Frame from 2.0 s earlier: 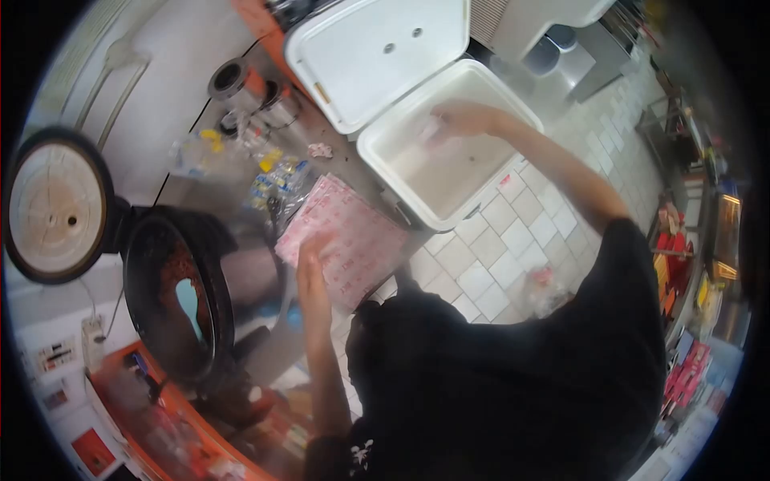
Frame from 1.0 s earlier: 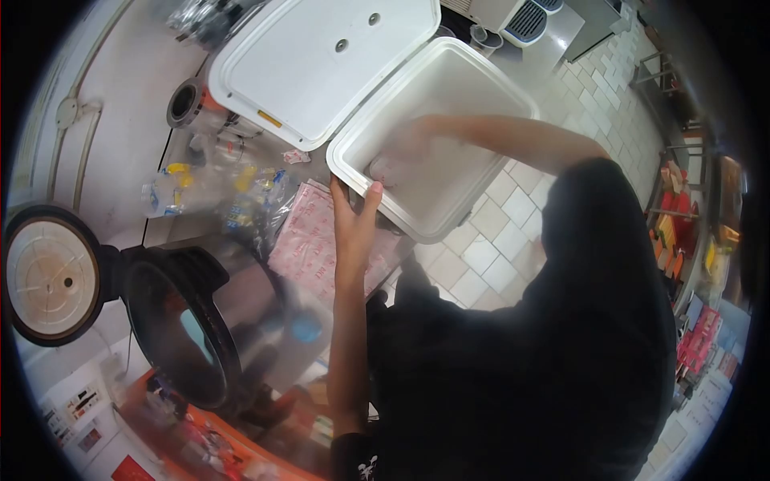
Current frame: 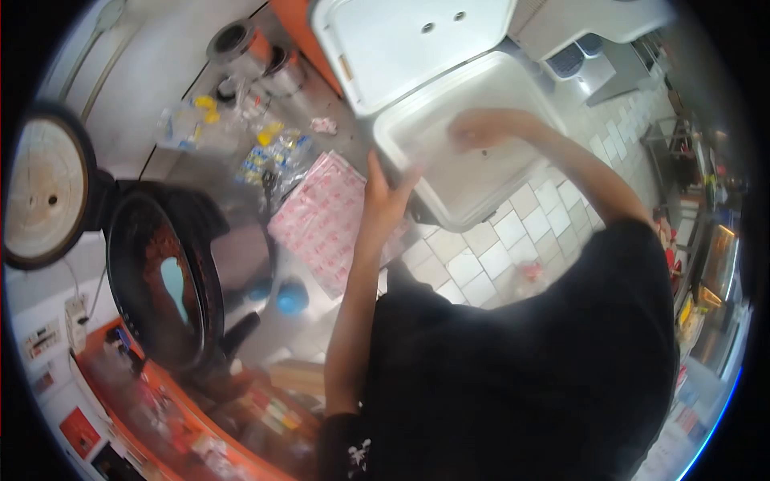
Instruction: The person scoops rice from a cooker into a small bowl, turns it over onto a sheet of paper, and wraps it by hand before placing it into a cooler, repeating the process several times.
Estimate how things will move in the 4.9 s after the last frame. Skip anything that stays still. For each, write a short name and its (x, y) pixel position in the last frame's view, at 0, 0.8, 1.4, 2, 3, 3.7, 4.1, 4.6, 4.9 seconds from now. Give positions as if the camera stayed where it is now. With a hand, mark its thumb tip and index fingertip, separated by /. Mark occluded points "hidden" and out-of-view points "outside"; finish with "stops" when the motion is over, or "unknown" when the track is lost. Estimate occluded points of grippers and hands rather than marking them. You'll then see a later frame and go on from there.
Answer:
light blue rice paddle: (173, 284) (173, 284) (173, 284) (173, 284) (107, 366) (204, 391) (198, 393) (175, 368) (146, 304)
small blue bowl: (291, 297) (291, 297) (291, 297) (290, 301) (193, 199) (212, 292) (174, 277) (183, 310) (145, 282)
left hand: (421, 167)/(387, 139) (342, 247)/(310, 218) (350, 248)/(306, 220) (287, 370)/(287, 379) (117, 397)/(114, 392) (210, 410)/(214, 411) (203, 410)/(207, 410) (174, 396)/(170, 385) (136, 356)/(130, 343)
right hand: (461, 149)/(459, 146) (345, 217)/(334, 203) (329, 218)/(319, 193) (303, 317)/(283, 309) (179, 228)/(173, 204) (193, 323)/(190, 296) (165, 305)/(159, 289) (147, 322)/(166, 320) (115, 293)/(120, 301)

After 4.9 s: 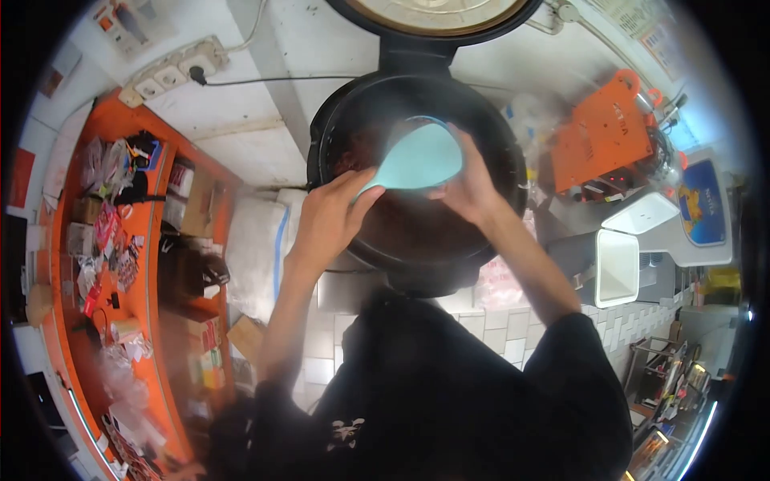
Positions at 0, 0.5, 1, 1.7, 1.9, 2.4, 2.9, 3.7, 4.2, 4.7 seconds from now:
light blue rice paddle: (410, 164) (429, 147) (415, 151) (424, 148) (439, 168) (385, 195) (391, 214) stops
small blue bowl: (426, 150) (456, 166) (463, 179) (472, 170) (484, 165) (570, 239) (540, 260) (531, 273) (457, 282) (463, 284)
pink printed wrapping paper sheet: (503, 277) (503, 277) (503, 277) (503, 277) (503, 277) (503, 277) (503, 277) (503, 277) (496, 260) (498, 256)
molded red rice portion: (414, 194) (451, 169) (456, 173) (462, 164) (473, 149) (557, 226) hidden hidden (499, 260) (499, 260)
left hand: (374, 186)/(373, 167) (416, 165)/(408, 156) (422, 173)/(410, 173) (429, 178)/(418, 169) (432, 182)/(419, 176) (471, 211)/(449, 176) (487, 305)/(491, 291) (508, 297)/(503, 265) (456, 293)/(452, 261) (489, 238)/(499, 216)
right hand: (452, 126)/(417, 129) (479, 141)/(445, 143) (485, 161)/(453, 160) (495, 161)/(471, 143) (505, 164)/(492, 139) (585, 242)/(562, 218) (523, 263)/(533, 244) (509, 280)/(522, 258) (510, 225)/(507, 211) (511, 226)/(508, 220)

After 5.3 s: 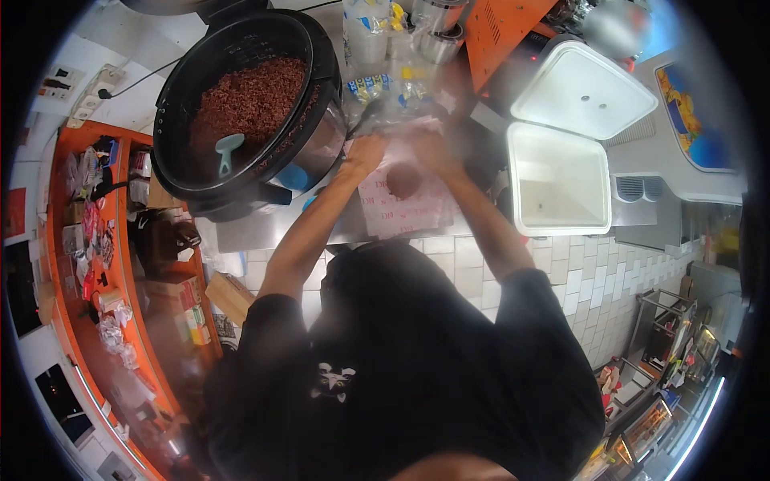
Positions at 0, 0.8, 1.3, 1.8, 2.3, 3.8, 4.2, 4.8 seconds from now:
pink printed wrapping paper sheet: (404, 178) (409, 208) (414, 206) (408, 191) (407, 186) (405, 183) (407, 187) (404, 192)
left hand: (377, 148)/(385, 140) (389, 240)/(400, 222) (399, 204)/(399, 197) (389, 180)/(386, 178) (385, 191)/(381, 188) (386, 182)/(385, 175) (381, 198)/(386, 189) (381, 193)/(387, 180)
right hand: (416, 145)/(409, 141) (417, 211)/(408, 188) (413, 215)/(409, 192) (430, 196)/(425, 181) (425, 182)/(424, 177) (425, 182)/(424, 176) (432, 196)/(423, 186) (415, 191)/(417, 180)

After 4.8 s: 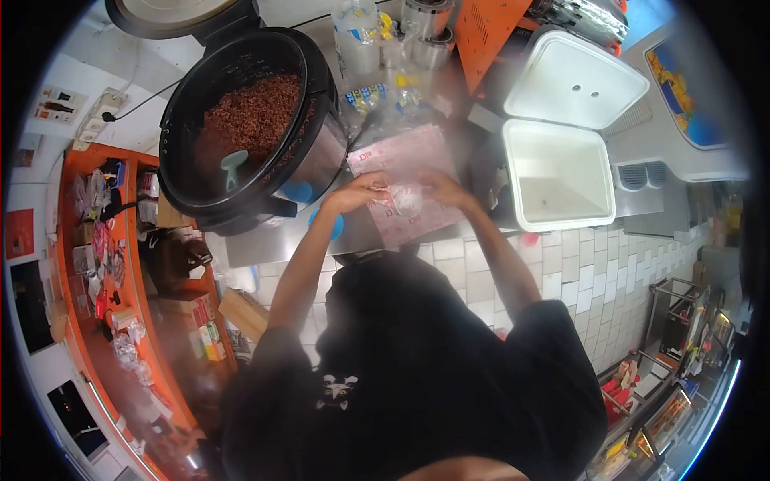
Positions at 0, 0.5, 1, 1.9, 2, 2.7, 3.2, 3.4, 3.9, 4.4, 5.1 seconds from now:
light blue rice paddle: (232, 166) (232, 166) (232, 166) (232, 166) (232, 166) (232, 166) (232, 166) (249, 181) (148, 138) (164, 278) (177, 272)
small blue bowl: (326, 225) (326, 225) (326, 225) (326, 225) (326, 225) (326, 225) (326, 225) (334, 224) (194, 104) (195, 133) (222, 107)
pink printed wrapping paper sheet: (407, 198) (396, 172) (442, 208) (507, 203) (502, 206) hidden hidden hidden hidden hidden hidden
left hand: (385, 200)/(390, 187) (407, 185)/(403, 168) (488, 234)/(470, 164) (518, 211)/(495, 168) (517, 212)/(496, 167) (361, 213)/(362, 231) (203, 155)/(202, 156) (247, 163)/(241, 169) (131, 195)/(128, 161) (170, 308)/(162, 294) (179, 298)/(180, 289)
right hand: (418, 196)/(419, 185) (419, 179)/(421, 166) (456, 171)/(433, 145) (499, 197)/(496, 199) (491, 202)/(490, 196) (500, 154)/(500, 168) (335, 155)/(339, 161) (347, 225)/(355, 204) (225, 81)/(240, 54) (201, 135)/(209, 112) (233, 111)/(228, 93)

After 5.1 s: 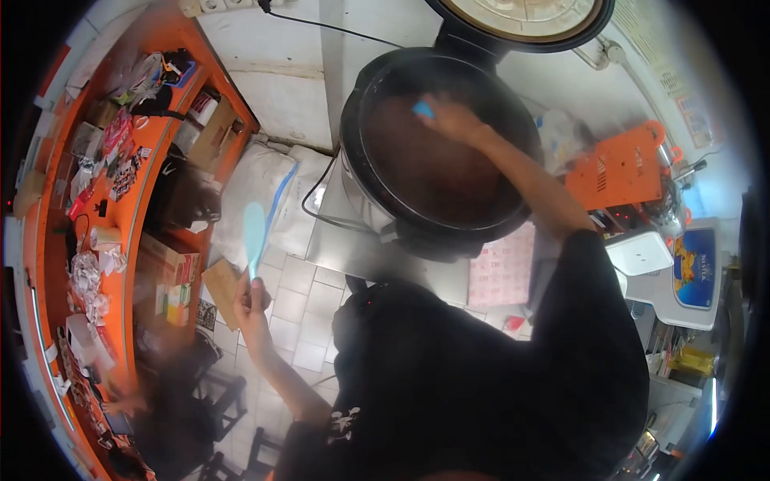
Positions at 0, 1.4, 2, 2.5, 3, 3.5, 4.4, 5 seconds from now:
light blue rice paddle: (254, 240) (277, 248) (448, 131) (496, 139) (481, 134) (454, 109) (428, 146) (381, 158)
small blue bowl: (425, 111) (441, 207) (481, 127) (514, 148) (512, 155) (567, 193) (505, 261) (548, 267)
molded red rice portion: hidden hidden hidden hidden (502, 153) (553, 187) (519, 241) (505, 260)
left hand: (256, 279)/(254, 265) (281, 282)/(280, 271) (414, 162)/(417, 133) (476, 150)/(477, 134) (466, 152)/(466, 137) (453, 131)/(426, 114) (452, 207)/(431, 189) (409, 217)/(389, 198)
right hand: (422, 120)/(423, 97) (449, 211)/(440, 198) (494, 101)/(452, 106) (524, 121)/(496, 127) (523, 137)/(495, 135) (581, 188)/(550, 165) (486, 268)/(507, 252) (530, 266)/(551, 263)

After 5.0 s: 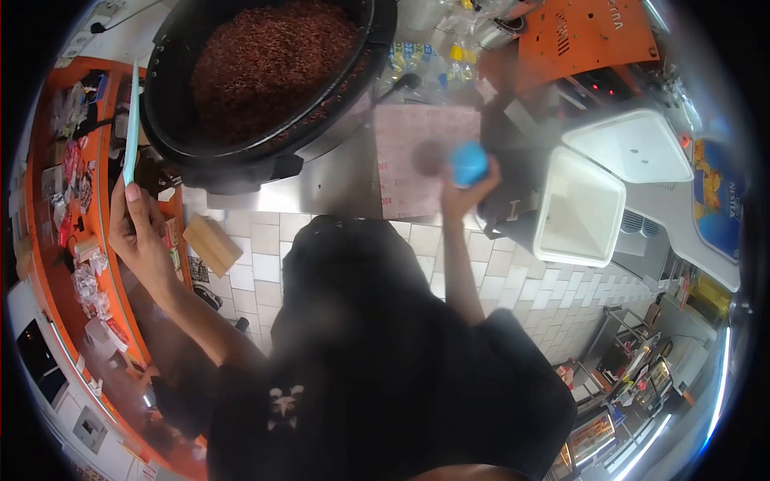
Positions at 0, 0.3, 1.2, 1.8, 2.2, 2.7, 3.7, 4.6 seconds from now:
light blue rice paddle: (132, 130) (117, 158) (114, 241) (152, 105) (193, 23) (227, 9) (225, 25) (191, 63)
small blue bowl: (468, 164) (363, 24) (257, 28) (219, 36) (238, 28) (265, 18) (286, 16) (419, 131)
molded red rice portion: hidden hidden hidden (215, 28) (236, 23) (269, 18) hidden (420, 128)
left hand: (132, 185)/(136, 166) (129, 199)/(133, 180) (128, 262)/(131, 248) (146, 156)/(136, 132) (166, 77)/(163, 46) (193, 50)/(197, 33) (182, 81)/(185, 52) (168, 93)/(166, 79)
right hand: (447, 164)/(489, 157) (337, 56)/outside (248, 127)/(240, 107) outside/(202, 28) outside outside outside (476, 134)/(417, 95)

